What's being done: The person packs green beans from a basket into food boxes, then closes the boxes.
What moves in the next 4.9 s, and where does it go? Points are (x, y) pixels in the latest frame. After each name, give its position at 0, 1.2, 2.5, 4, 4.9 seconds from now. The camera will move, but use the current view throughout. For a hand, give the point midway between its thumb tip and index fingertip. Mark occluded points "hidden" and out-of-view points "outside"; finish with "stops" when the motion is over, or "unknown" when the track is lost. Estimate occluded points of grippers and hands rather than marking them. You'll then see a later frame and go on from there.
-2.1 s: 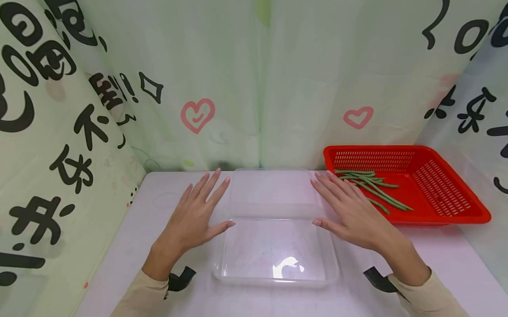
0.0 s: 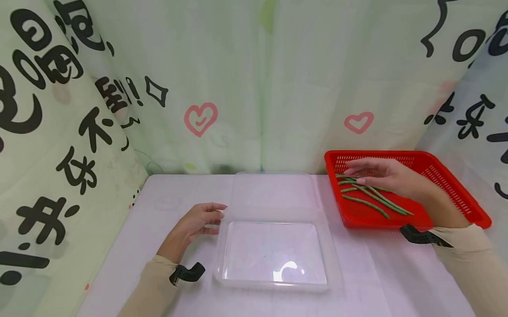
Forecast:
right hand: (357, 176) (371, 179) (376, 185) (377, 188) (371, 177)

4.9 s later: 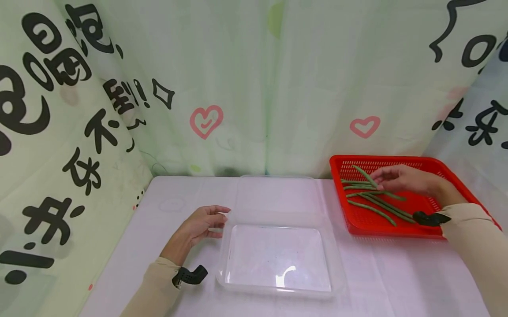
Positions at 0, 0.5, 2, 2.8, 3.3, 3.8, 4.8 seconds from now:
green bean: (376, 186) (372, 185) (319, 219) (296, 242) (279, 270) stops
right hand: (377, 182) (373, 180) (322, 217) (300, 240) (295, 242) (310, 228) (344, 196)

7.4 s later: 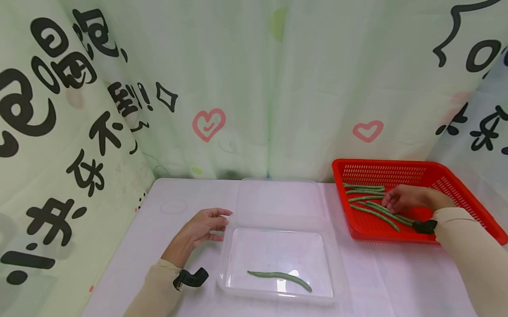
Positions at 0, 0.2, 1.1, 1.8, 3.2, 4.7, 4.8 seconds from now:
green bean: (391, 210) (391, 210) (386, 200) (382, 197) (343, 208) (308, 240) (306, 242)
right hand: (390, 208) (390, 208) (383, 195) (378, 189) (342, 202) (306, 237) (304, 239)

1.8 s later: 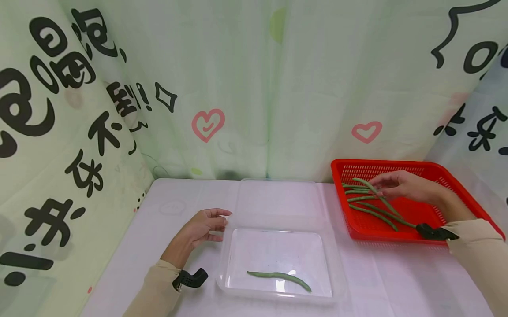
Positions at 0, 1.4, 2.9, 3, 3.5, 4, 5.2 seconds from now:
green bean: (381, 197) (343, 208) (307, 241) (305, 242) (293, 274) stops
right hand: (376, 189) (341, 202) (306, 237) (304, 239) (311, 228) (327, 213) (363, 193)

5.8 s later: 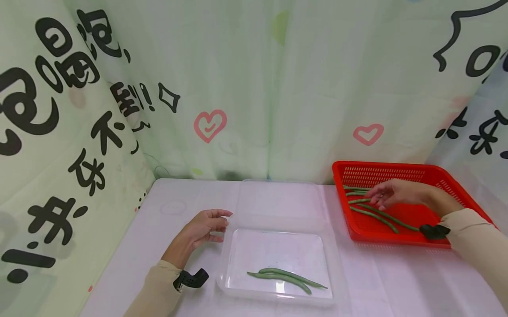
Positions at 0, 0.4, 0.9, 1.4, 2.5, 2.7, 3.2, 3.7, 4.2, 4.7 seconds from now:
green bean: (387, 216) (387, 216) (385, 215) (383, 209) (371, 192) (369, 193) (362, 195) (349, 200) (332, 207) (315, 220)
right hand: (376, 201) (379, 204) (381, 210) (383, 207) (370, 187) (367, 189) (361, 192) (349, 197) (334, 205) (318, 219)

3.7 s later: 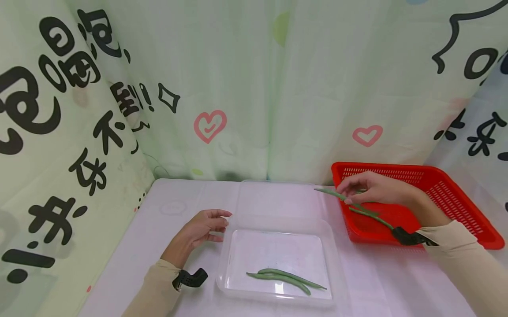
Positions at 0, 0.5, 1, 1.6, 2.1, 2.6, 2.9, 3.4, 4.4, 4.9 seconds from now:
green bean: (348, 201) (331, 208) (315, 221) (293, 260) (288, 270) stops
right hand: (348, 198) (333, 205) (317, 220) (304, 235) (317, 224) (339, 205) (351, 198) (362, 199) (364, 205) (369, 213)

